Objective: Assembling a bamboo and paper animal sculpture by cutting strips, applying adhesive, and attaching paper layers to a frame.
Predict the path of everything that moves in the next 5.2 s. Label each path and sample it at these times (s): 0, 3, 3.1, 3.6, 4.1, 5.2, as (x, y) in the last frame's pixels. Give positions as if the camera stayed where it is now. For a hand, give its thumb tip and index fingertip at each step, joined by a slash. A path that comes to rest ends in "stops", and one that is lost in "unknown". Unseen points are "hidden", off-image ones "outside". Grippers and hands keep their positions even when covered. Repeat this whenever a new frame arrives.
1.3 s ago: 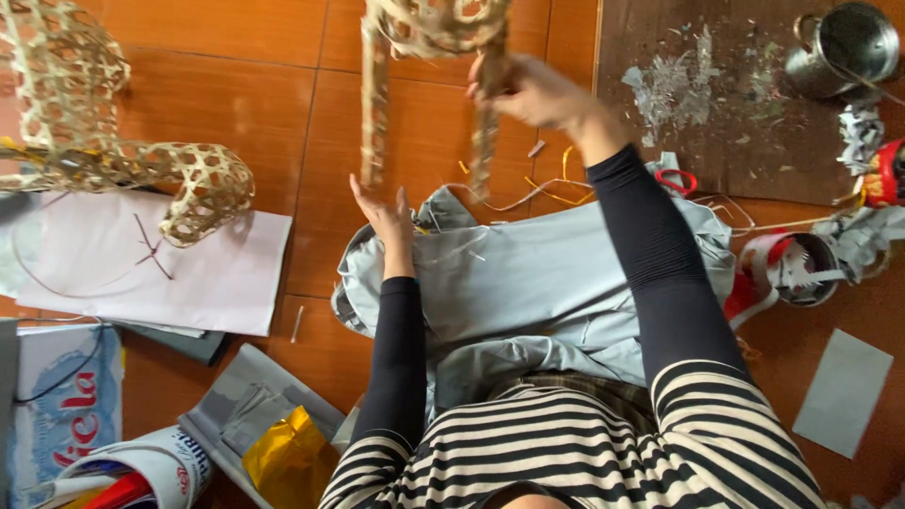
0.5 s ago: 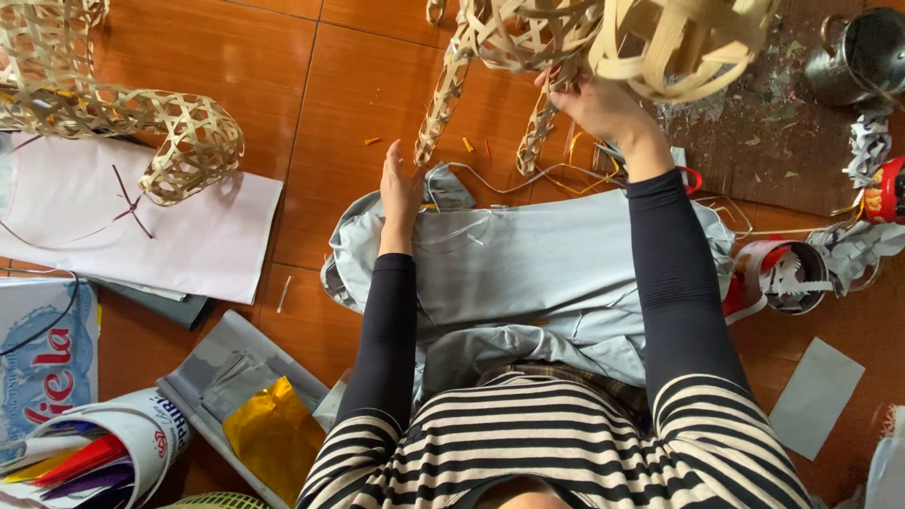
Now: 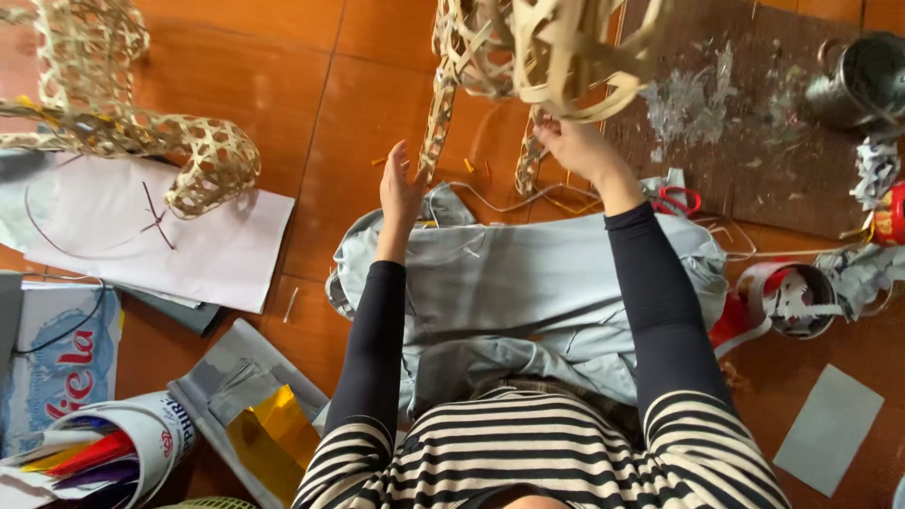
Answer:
woven bamboo animal frame: (516, 49) (495, 72) (502, 78) (526, 87) (529, 96) (486, 64)
left hand: (426, 164)/(401, 139) (443, 104)/(420, 72) (439, 114)/(417, 82) (446, 120)/(431, 108) (440, 125)/(432, 117) (415, 220)/(410, 226)

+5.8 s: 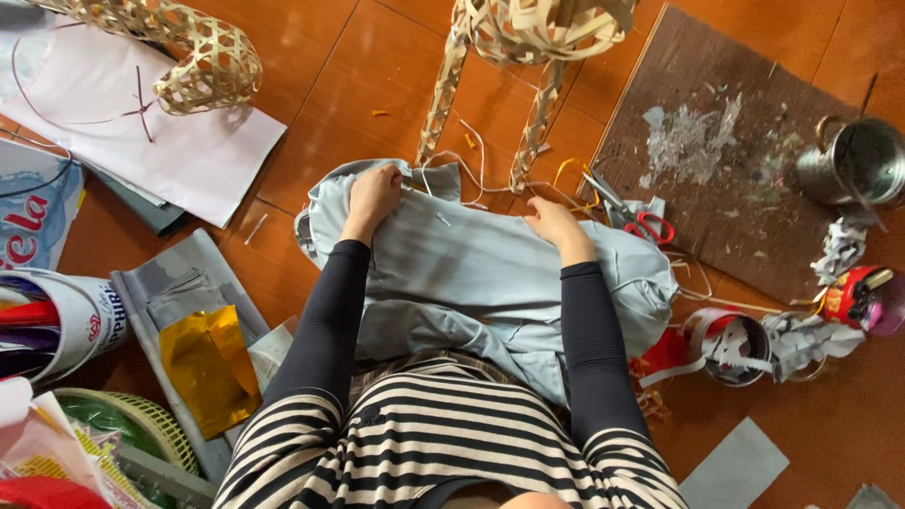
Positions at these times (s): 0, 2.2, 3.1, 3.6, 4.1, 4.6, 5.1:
bundle of white and orange ribbon strips: (544, 184) (544, 184) (544, 184) (579, 179) (583, 131) (498, 161) (515, 179)
left hand: (400, 175)/(396, 179) (367, 173)/(365, 177) (363, 152)/(357, 162) (381, 130)/(375, 138) (386, 129)/(381, 125) (474, 202)/(480, 203) (452, 136)/(464, 150)

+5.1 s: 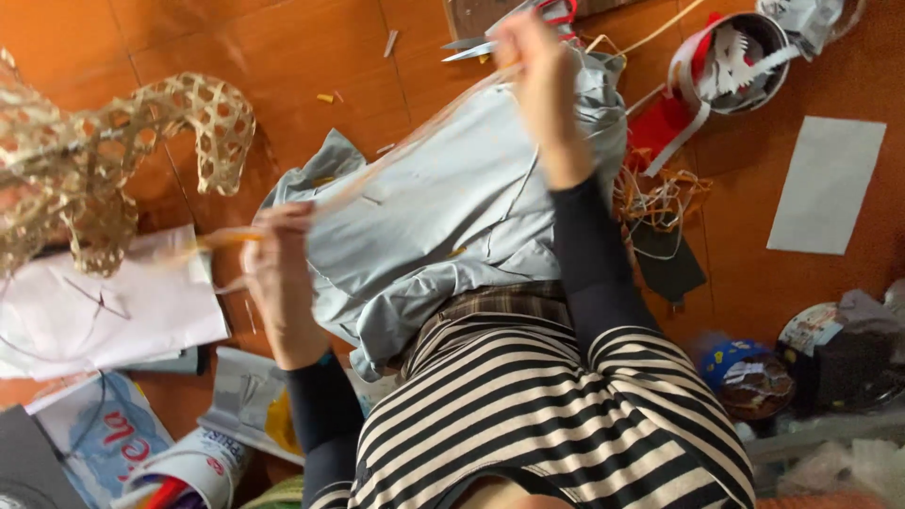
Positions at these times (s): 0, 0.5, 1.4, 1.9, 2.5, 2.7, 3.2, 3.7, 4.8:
bundle of white and orange ribbon strips: (361, 181) (665, 170) (683, 62) (563, 144) (500, 181) (542, 178) (729, 142) (727, 159) hidden
thin bamboo strip: (665, 25) (665, 25) hidden hidden (741, 114) (711, 131) hidden hidden hidden
left hand: (264, 234)/(290, 222) (365, 204)/(372, 191) (371, 210)/(379, 200) (503, 235)/(489, 152) (486, 185)/(503, 175) (537, 203)/(541, 172) (628, 200)/(613, 156) (585, 220)/(572, 213) (538, 207)/(526, 184)
right hand: (519, 55)/(504, 42) (613, 115)/(628, 112) (713, 63)/(708, 76) (444, 222)/(451, 200) (563, 188)/(560, 132) (552, 181)/(551, 146) (753, 147)/(710, 146) (767, 120)/(722, 121) unknown

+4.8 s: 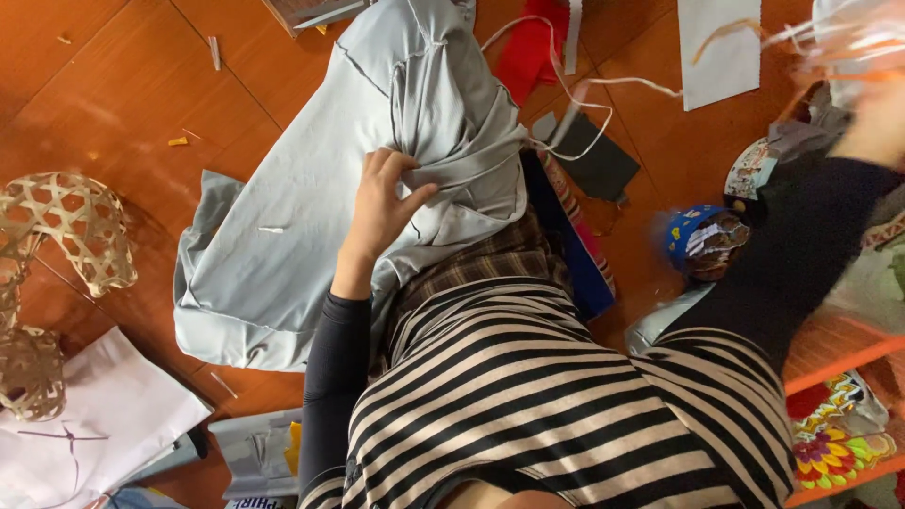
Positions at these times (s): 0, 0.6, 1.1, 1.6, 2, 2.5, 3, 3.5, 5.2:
bundle of white and orange ribbon strips: hidden (680, 42) outside (108, 326) (105, 394) (178, 366) (164, 392) (125, 379) outside
thin bamboo strip: hidden hidden hidden hidden (58, 231) hidden hidden hidden outside
left hand: (435, 189)/(415, 171) (451, 253)/(434, 208) (420, 291)/(400, 272) (400, 348)/(397, 357) (382, 372)/(387, 385) (260, 338)/(116, 366) (176, 355)/(167, 332) (139, 379)/(124, 367) outside

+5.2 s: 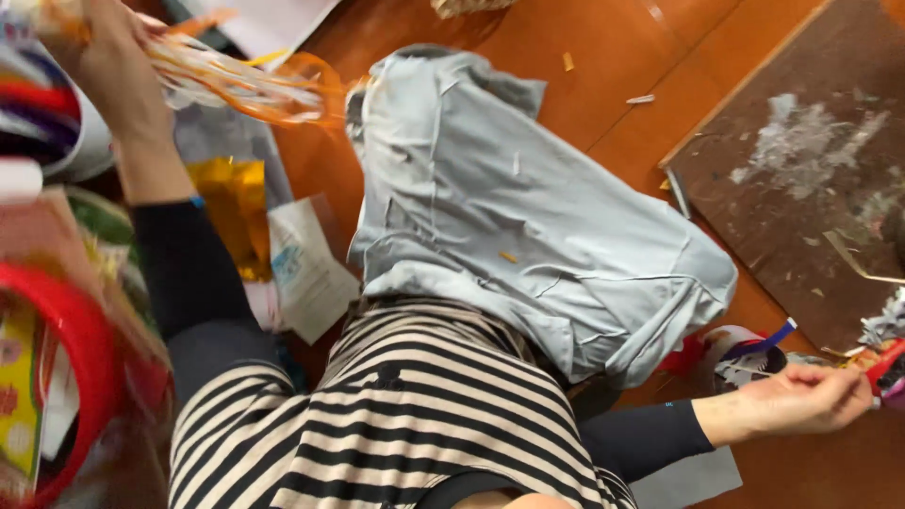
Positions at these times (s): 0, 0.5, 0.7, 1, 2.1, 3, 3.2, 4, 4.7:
bundle of white and orange ribbon strips: (212, 73) (166, 186) (202, 209) (277, 190) stops
red-handled scissors: (679, 194) (679, 194) (679, 194) (679, 194) (756, 254) (694, 364) (675, 381) (591, 459) (591, 459)
brown wooden board: (813, 170) (813, 170) (813, 170) (813, 170) (813, 170) (813, 170) (813, 170) (813, 170) (816, 264)
thin bamboo strip: (865, 353) (856, 381) (852, 390) (848, 403) hidden hidden hidden outside outside
left hand: outside/(117, 21) (176, 137)/(153, 134) (204, 165)/(147, 137) unknown
right hand: (856, 367)/(848, 367) (839, 313)/(836, 306) (833, 318)/(834, 312) (811, 451)/(823, 444) (716, 259)/(733, 257) (734, 322)/(727, 326) (736, 283)/(724, 302) (747, 351)/(752, 359) (741, 337)/(739, 340)

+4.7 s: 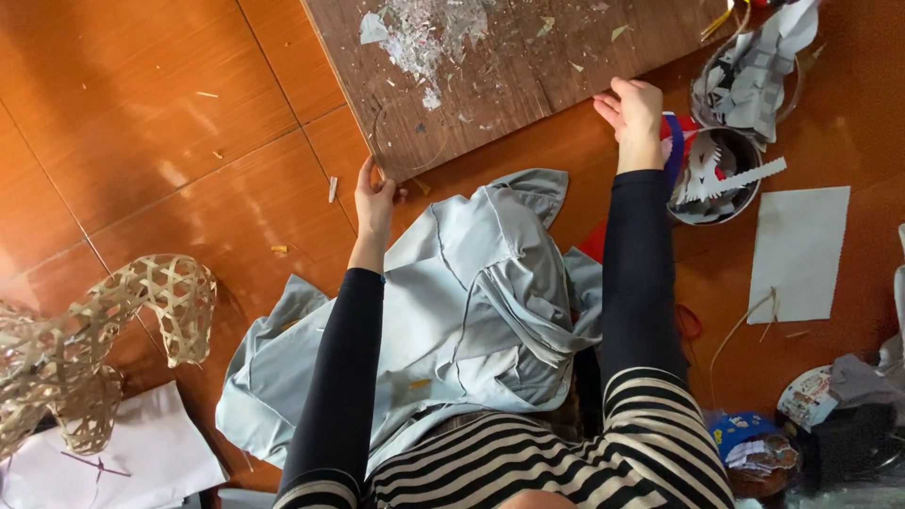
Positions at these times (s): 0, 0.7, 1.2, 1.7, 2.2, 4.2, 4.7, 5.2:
brown wooden board: (495, 49) (467, 62) (385, 67) (347, 97) stops
stack of grey paper sheets: (296, 501) (296, 501) (296, 501) (296, 501) hidden hidden (215, 441) (319, 223)
left hand: (392, 181)/(374, 156) (358, 224)/(342, 198) (330, 246)/(308, 235) (393, 310)/(374, 297) (324, 420)/(304, 421) unknown
right hand: (612, 78)/(616, 80) (545, 133)/(547, 127) (501, 128)/(493, 128) (471, 56)/(466, 55) (379, 260)/(368, 248) (378, 247)/(372, 233) (352, 268)/(339, 258) (368, 228)/(382, 231)

